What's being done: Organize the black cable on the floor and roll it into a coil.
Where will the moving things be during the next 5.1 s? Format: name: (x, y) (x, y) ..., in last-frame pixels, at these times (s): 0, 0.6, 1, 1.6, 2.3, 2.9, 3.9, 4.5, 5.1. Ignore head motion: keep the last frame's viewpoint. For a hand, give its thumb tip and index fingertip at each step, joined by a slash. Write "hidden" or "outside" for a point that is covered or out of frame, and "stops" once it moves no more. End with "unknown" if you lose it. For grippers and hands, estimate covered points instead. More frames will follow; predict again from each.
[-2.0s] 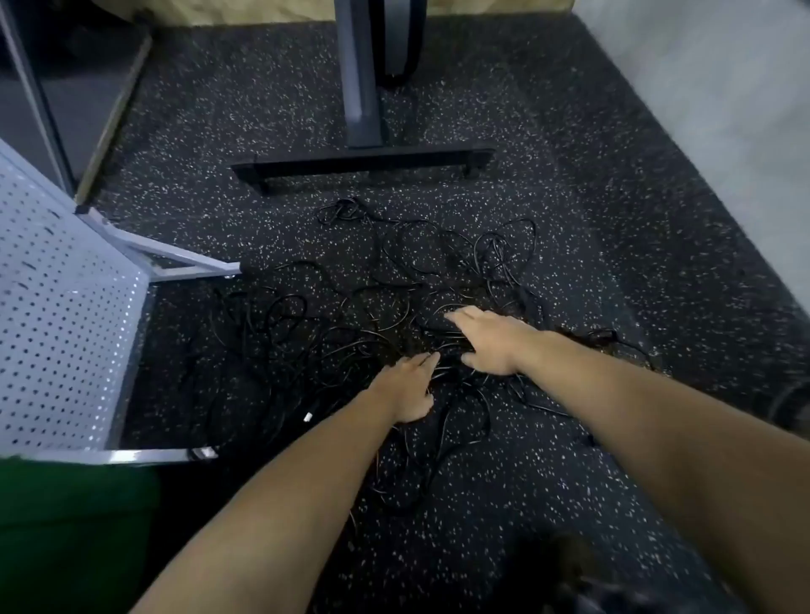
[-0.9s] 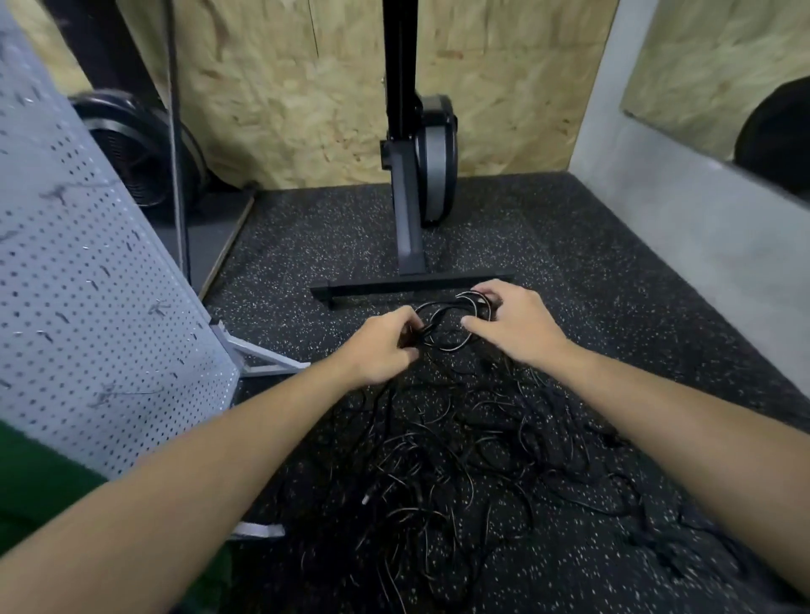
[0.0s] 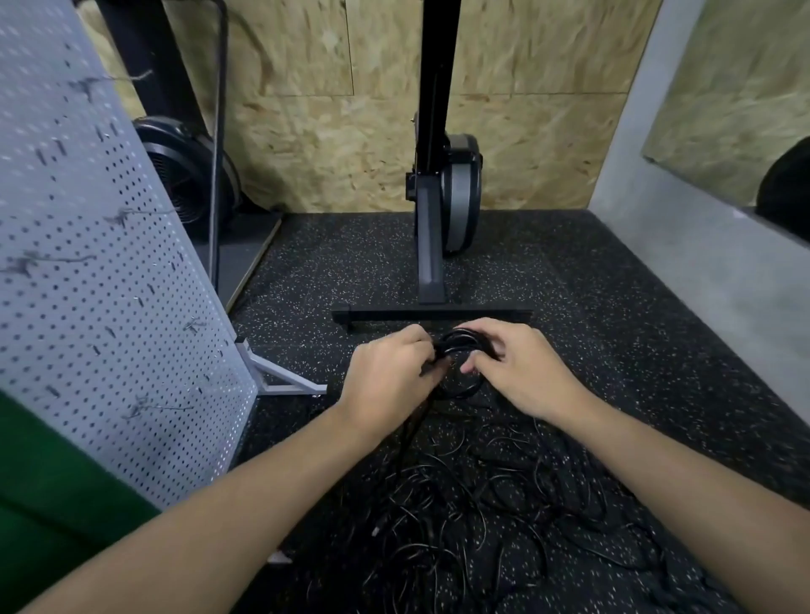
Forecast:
black cable: (458, 358) (450, 348) (454, 342) (472, 342) (459, 362) (460, 343) (461, 356) (453, 328) (466, 349)
left hand: (445, 357)/(424, 367) (424, 354)/(436, 317) (403, 343)/(415, 340) (445, 363)/(438, 364) (434, 392)/(428, 403) (426, 382)/(410, 400) (415, 393)/(403, 401) (391, 386)/(389, 405) (450, 353)/(456, 346)
right hand: (477, 354)/(452, 334) (464, 351)/(457, 337) (501, 342)/(500, 333) (510, 329)/(504, 317) (480, 359)/(484, 383) (497, 344)/(498, 367) (501, 361)/(503, 380) (522, 318)/(528, 339) (476, 366)/(475, 381)

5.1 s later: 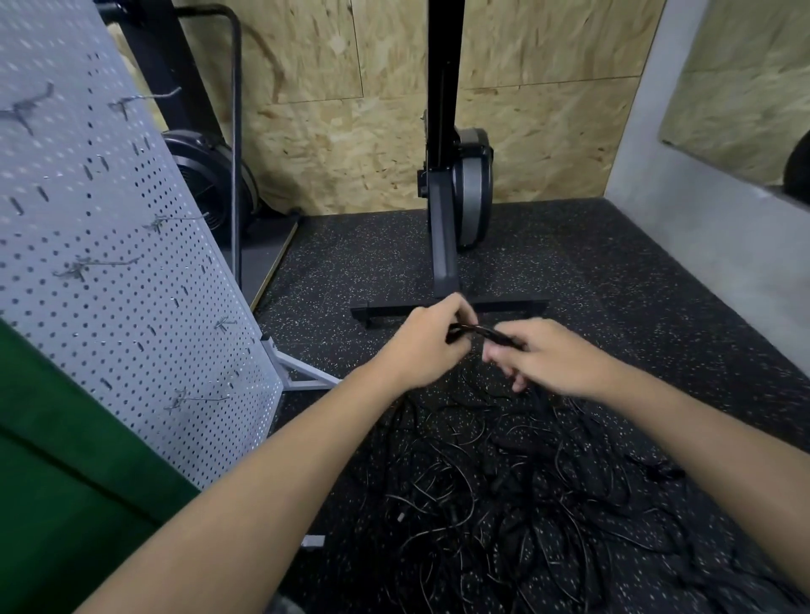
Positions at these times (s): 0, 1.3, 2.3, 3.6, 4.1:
black cable: (481, 333) (488, 326) (473, 301) (484, 322) (482, 340)
left hand: (466, 338)/(471, 331) (468, 320)/(462, 333) (450, 351)/(448, 359) (443, 354)/(439, 377) (438, 319)/(441, 334)
right hand: (491, 349)/(490, 364) (477, 358)/(477, 340) (498, 304)/(507, 329) (520, 322)/(523, 337) (503, 396)/(506, 369)

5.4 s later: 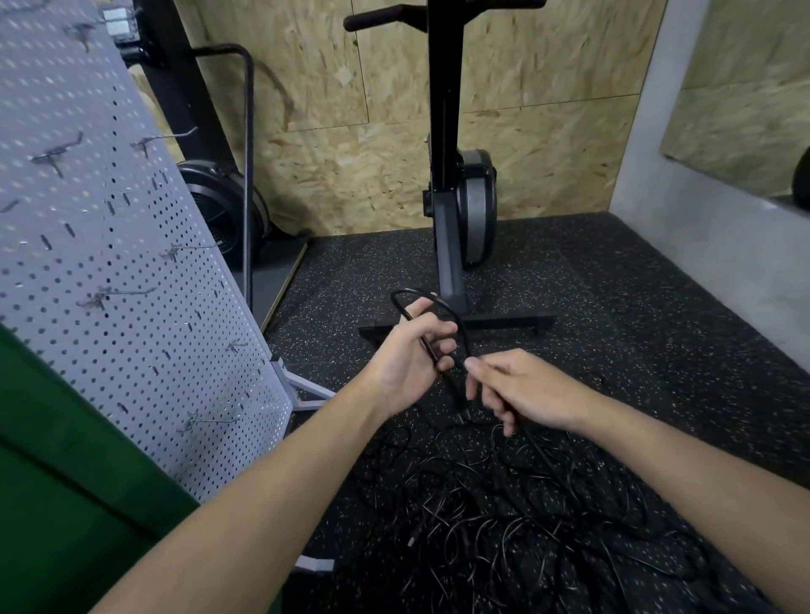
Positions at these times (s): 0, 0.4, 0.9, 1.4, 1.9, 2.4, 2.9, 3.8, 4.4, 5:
black cable: (445, 342) (436, 347) (420, 352) (429, 381) (450, 384) (431, 366) (449, 377) (445, 392) (430, 364) (417, 354)
left hand: (458, 337)/(447, 302) (463, 328)/(453, 321) (432, 322)/(461, 329) (446, 320)/(459, 364) (459, 405)/(511, 397) (471, 375)/(469, 370) (462, 397)/(482, 379) (464, 339)/(472, 382) (455, 347)/(466, 349) (454, 337)/(464, 349)
right hand: (463, 362)/(471, 402) (445, 385)/(461, 424) (485, 444)/(499, 464) (468, 389)/(469, 408) (467, 361)/(496, 365) (507, 342)/(497, 351) (505, 344)/(500, 363) (455, 380)/(471, 374) (451, 400)/(458, 429) (470, 469)/(468, 485)

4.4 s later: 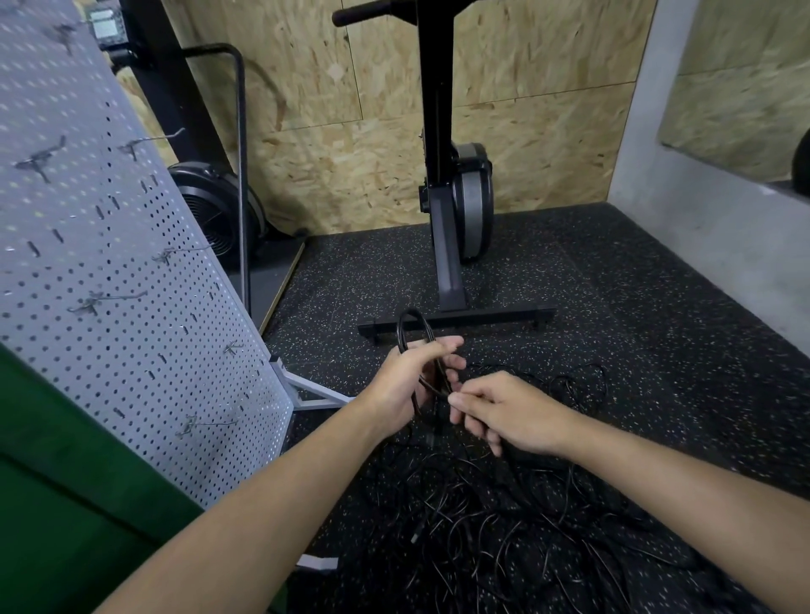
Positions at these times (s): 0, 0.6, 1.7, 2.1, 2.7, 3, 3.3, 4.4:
black cable: (427, 361) (412, 352) (434, 360) (453, 373) (427, 362) (427, 367) (432, 373) (438, 383)
left hand: (451, 343)/(462, 345) (449, 333)/(460, 345) (464, 367)/(463, 345) (485, 413)/(480, 370) (436, 383)/(424, 376) (435, 388)/(420, 378) (457, 358)/(444, 382) (436, 349)/(446, 356)
right hand: (448, 397)/(456, 426) (469, 465)/(468, 482) (480, 445)/(475, 458) (501, 413)/(480, 423) (519, 419)/(528, 441) (493, 365)/(487, 390) (494, 356)/(468, 364) (450, 462)/(444, 474)

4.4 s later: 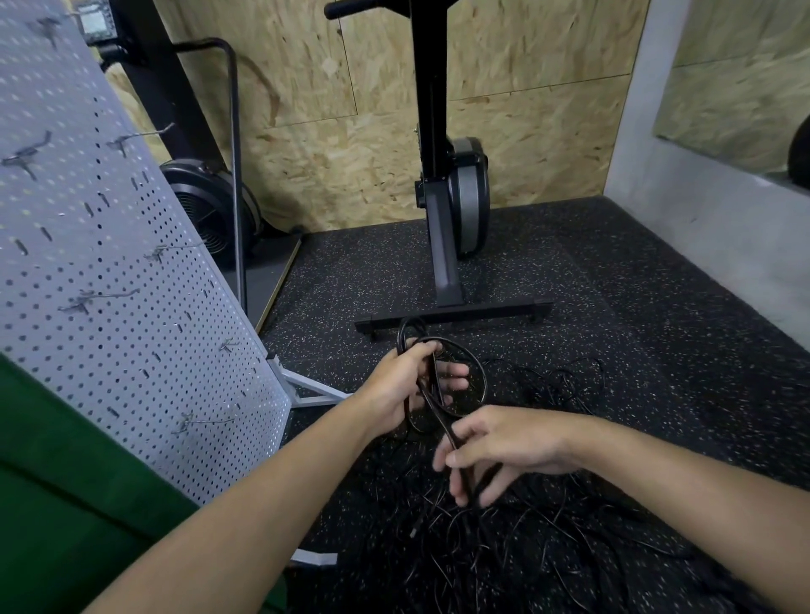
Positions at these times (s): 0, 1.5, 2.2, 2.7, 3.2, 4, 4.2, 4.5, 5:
black cable: (434, 377) (423, 371) (424, 381) (435, 402) (418, 397) (401, 388) (409, 401) (417, 401) (418, 402)
left hand: (432, 344)/(442, 350) (428, 347)/(442, 348) (457, 346)/(459, 377) (465, 353)/(477, 409) (449, 346)/(454, 393) (427, 336)/(424, 376) (443, 348)/(440, 396) (446, 347)/(441, 396) (448, 335)/(447, 393)
right hand: (446, 456)/(440, 468) (434, 415)/(459, 357) (467, 440)/(467, 456) (451, 396)/(481, 418) (502, 401)/(499, 423) (521, 422)/(531, 439) (495, 375)/(498, 400) (487, 356)/(481, 378) (491, 366)/(463, 349)

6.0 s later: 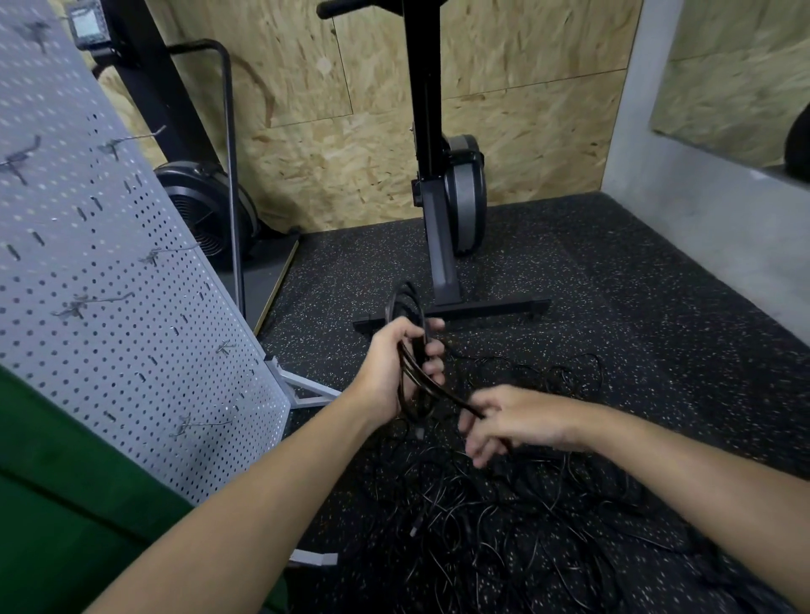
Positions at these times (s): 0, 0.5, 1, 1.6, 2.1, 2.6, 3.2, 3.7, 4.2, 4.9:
black cable: (414, 361) (413, 365) (413, 367) (412, 414) (437, 407) (450, 411) (447, 414) (443, 422) (401, 380) (415, 394)
left hand: (426, 334)/(445, 331) (437, 320)/(439, 335) (416, 313)/(455, 335) (458, 366)/(456, 421) (461, 346)/(476, 401) (462, 336)/(490, 390) (469, 352)/(490, 393) (473, 381)/(489, 417) (423, 341)/(435, 357) (432, 328)/(449, 373)
right hand: (466, 436)/(458, 429) (436, 419)/(440, 456) (444, 460)/(457, 482) (509, 423)/(508, 439) (489, 386)/(498, 409) (479, 371)/(488, 398) (491, 359)/(505, 389) (493, 352)/(511, 383) (525, 424)/(533, 437) (464, 378)/(439, 368)

